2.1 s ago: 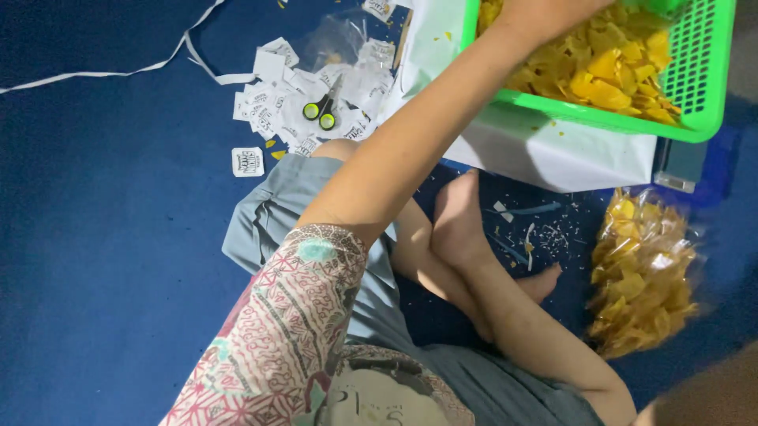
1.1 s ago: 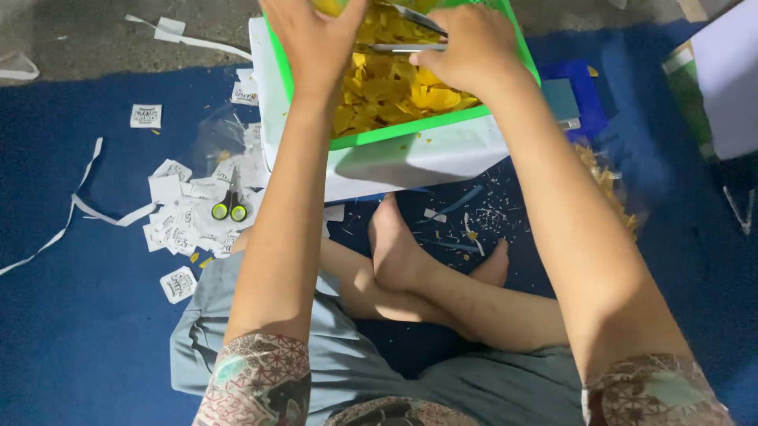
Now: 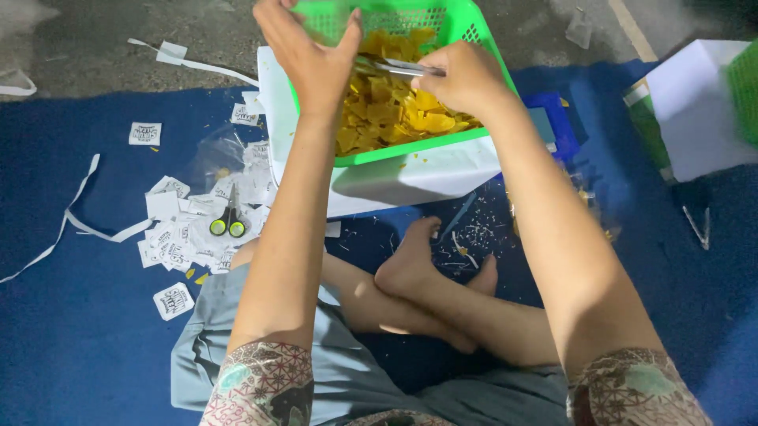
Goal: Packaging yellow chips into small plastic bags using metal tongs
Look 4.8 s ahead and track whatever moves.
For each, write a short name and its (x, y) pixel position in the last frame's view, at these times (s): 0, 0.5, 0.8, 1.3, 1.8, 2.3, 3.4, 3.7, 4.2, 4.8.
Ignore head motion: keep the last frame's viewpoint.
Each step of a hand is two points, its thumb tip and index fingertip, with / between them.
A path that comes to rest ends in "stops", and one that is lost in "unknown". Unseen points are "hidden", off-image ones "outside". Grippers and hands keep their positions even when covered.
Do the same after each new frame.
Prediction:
metal tongs: (399, 67) (450, 49) (512, 23) (466, 28) (452, 53) (527, 21) (455, 4) outside outside (467, 11)
small clear plastic bag: (328, 24) (361, 9) (385, 15) (387, 32) (398, 37) (378, 20) (390, 54) (398, 51) (405, 24) (398, 64)
clump of yellow chips: hidden (403, 28) outside (409, 3) (399, 42) (363, 42) hidden hidden (379, 53) (365, 67)
left hand: (355, 11)/outside (371, 41)/outside (375, 64)/outside (382, 70)/(353, 2) (390, 76)/(368, 3) (400, 51)/outside (400, 61)/(369, 29) (397, 64)/(372, 7) (366, 32)/(373, 30) (345, 23)/(355, 40)
right hand: (421, 84)/(424, 73) (484, 89)/(480, 75) (535, 80)/(525, 79) (507, 85)/(502, 63) (497, 96)/(489, 76) (541, 84)/(545, 42) (430, 37)/outside (434, 33)/outside outside (451, 58)/outside

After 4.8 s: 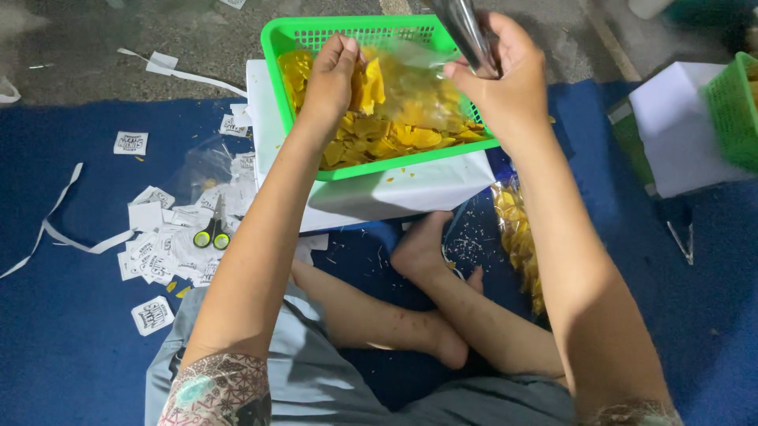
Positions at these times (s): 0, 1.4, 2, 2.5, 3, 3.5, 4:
metal tongs: (467, 33) (406, 108) (414, 118) (415, 117) (451, 97) (470, 83) (500, 67)
small clear plastic bag: (400, 80) (365, 60) (370, 64) (372, 67) (372, 64) (371, 68) (370, 59)
clump of yellow chips: (370, 83) (335, 69) (338, 72) (339, 74) (340, 77) (332, 77) (333, 70)
clump of yellow chips: hidden hidden hidden hidden (403, 67) (432, 47) (443, 26)
left hand: (350, 43)/(359, 59) (303, 38)/(320, 53) (305, 40)/(323, 54) (306, 41)/(322, 55) (308, 41)/(320, 51) (299, 35)/(313, 48) (294, 34)/(309, 47)
right hand: (452, 75)/(468, 20) (444, 124)/(441, 89) (444, 137)/(441, 111) (448, 129)/(447, 112) (478, 124)/(476, 109) (497, 120)/(490, 118) (529, 120)/(522, 100)

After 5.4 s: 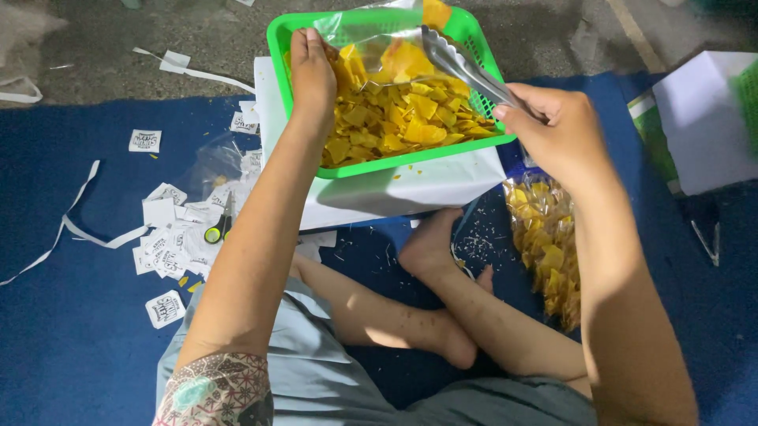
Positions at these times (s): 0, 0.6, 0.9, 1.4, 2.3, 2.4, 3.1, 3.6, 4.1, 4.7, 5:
metal tongs: (471, 72) (493, 41) (492, 44) (480, 21) hidden hidden (459, 63) (479, 112) (468, 107) (470, 118) (479, 98)
small clear plastic bag: (377, 53) (364, 39) (361, 32) (384, 46) (400, 51) (396, 49) (330, 44) (330, 45) (340, 48) (344, 49) (349, 48)
clump of yellow chips: (349, 69) (337, 57) (334, 52) (351, 61) hidden hidden hidden hidden hidden hidden hidden
clump of yellow chips: (409, 57) (373, 37) (365, 29) (387, 46) hidden hidden hidden hidden hidden hidden hidden
clump of yellow chips: hidden hidden hidden hidden hidden hidden hidden hidden hidden (411, 113) (423, 82)
left hand: (307, 32)/(324, 42) (299, 39)/(316, 47) (296, 31)/(312, 41) (315, 26)/(330, 40) (367, 42)/(371, 33) (371, 48)/(364, 27) (295, 22)/(305, 24) (295, 28)/(299, 28) (306, 31)/(304, 24) (310, 33)/(305, 26) (316, 31)/(311, 24)
right hand: (505, 115)/(504, 88) (507, 88)/(505, 43) (499, 90)/(494, 61) (457, 19)/(461, 27) (446, 4)/(459, 9) (445, 2)/(459, 10) (472, 111)/(489, 74) (499, 135)/(512, 105) (496, 128)/(502, 110) (505, 128)/(506, 112) (509, 121)/(516, 100)

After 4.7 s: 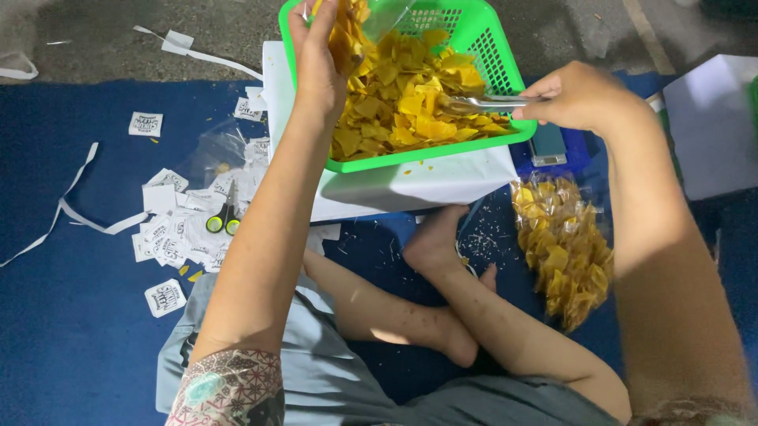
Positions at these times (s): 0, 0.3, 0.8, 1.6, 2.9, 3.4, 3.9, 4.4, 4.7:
metal tongs: (488, 104) (500, 84) (555, 64) (502, 55) (453, 94) (425, 88) (425, 94) (450, 83) (487, 82)
small clear plastic bag: (361, 26) (367, 25) (387, 27) (404, 52) (334, 22) (342, 28) (350, 27) (358, 27) (389, 33)
clump of yellow chips: (426, 97) (442, 64) (488, 10) hidden hidden hidden hidden hidden hidden
clump of yellow chips: hidden hidden hidden hidden hidden hidden hidden (407, 61) (444, 61)
left hand: (326, 7)/outside (333, 4)/outside (339, 5)/(339, 15) (371, 18)/(366, 34) outside/(332, 19) (299, 5)/(330, 20) (304, 5)/(330, 22) (310, 3)/(332, 29) (330, 11)/(345, 33)
right hand: (525, 116)/(526, 100) (530, 109)/(538, 87) (574, 94)/(583, 60) (570, 75)/(561, 32) (470, 120)/(480, 79) (446, 112)/(456, 82) (450, 108)/(466, 92) (475, 105)/(480, 82) (512, 114)/(518, 88)

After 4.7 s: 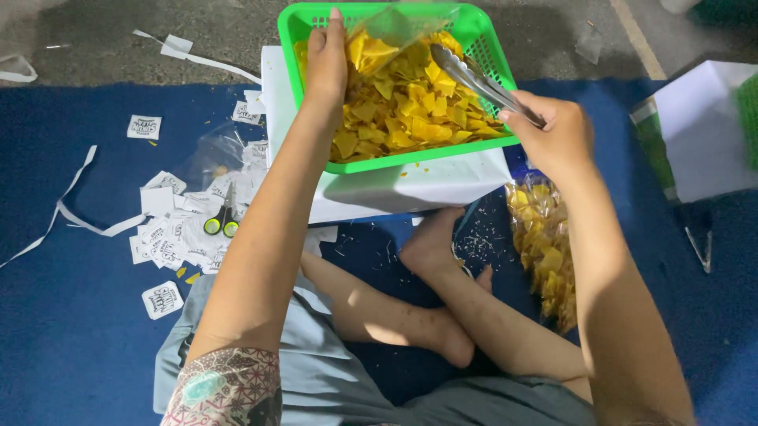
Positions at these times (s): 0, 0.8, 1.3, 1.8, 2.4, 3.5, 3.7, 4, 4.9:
metal tongs: (484, 85) (528, 78) (511, 82) (467, 77) (497, 61) (579, 75) (556, 66) (546, 74) (554, 73)
small clear plastic bag: (388, 38) (396, 60) (406, 66) (405, 71) (409, 73) (400, 39) (398, 46) (394, 45) (396, 53)
clump of yellow chips: (443, 65) (456, 63) (453, 77) (439, 78) (439, 86) (437, 32) hidden hidden hidden
left hand: (331, 16)/(345, 38) (347, 25)/(348, 45) (359, 25)/(354, 40) (358, 26)/(359, 40) (359, 33)/(364, 51) (331, 11)/(363, 52) (332, 11)/(362, 53) (331, 10)/(370, 37) (335, 17)/(375, 42)
right hand: (509, 116)/(515, 92) (591, 99)/(588, 58) (590, 97)/(577, 57) (513, 90)/(502, 51) (563, 63)/(547, 22) (605, 102)/(623, 51) (587, 94)/(613, 44) (588, 95)/(603, 58) (593, 95)/(604, 55)

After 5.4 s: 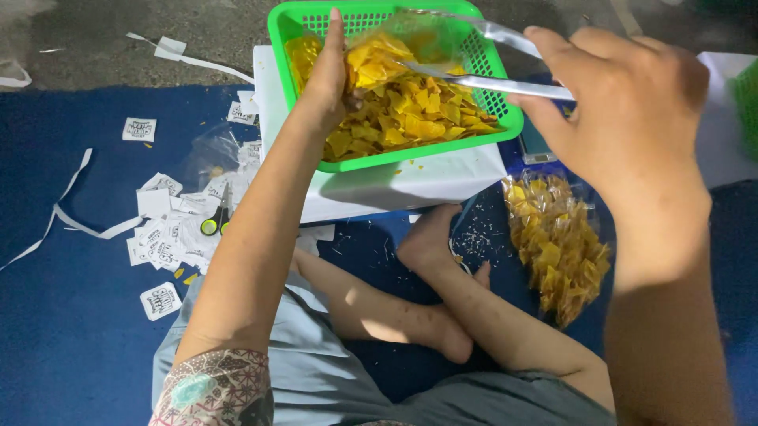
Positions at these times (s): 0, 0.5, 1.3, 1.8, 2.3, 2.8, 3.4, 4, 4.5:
metal tongs: (491, 59) (475, 110) (403, 106) (401, 113) (428, 100) (560, 91) (481, 68) (484, 58) (510, 43)
small clear plastic bag: (391, 52) (332, 31) (334, 38) (343, 35) (348, 36) (386, 54) (394, 64) (396, 62) (388, 50)
clump of yellow chips: hidden hidden hidden hidden (373, 85) (490, 47) (426, 64) (411, 56) hidden
left hand: (330, 12)/(369, 58) (288, 12)/(333, 26) (285, 13)/(327, 26) (286, 15)/(328, 23) (291, 13)/(337, 32) (322, 21)/(337, 38) (337, 23)/(347, 37) (340, 25)/(362, 44) (325, 18)/(357, 68)
right hand: (543, 85)/(547, 28) (492, 136)/(506, 86) (420, 128)/(430, 112) (425, 126)/(428, 101) (452, 122)/(459, 100) (583, 122)/(594, 86) (539, 86)/(529, 44) (536, 82)/(528, 35) (557, 72)/(561, 12)

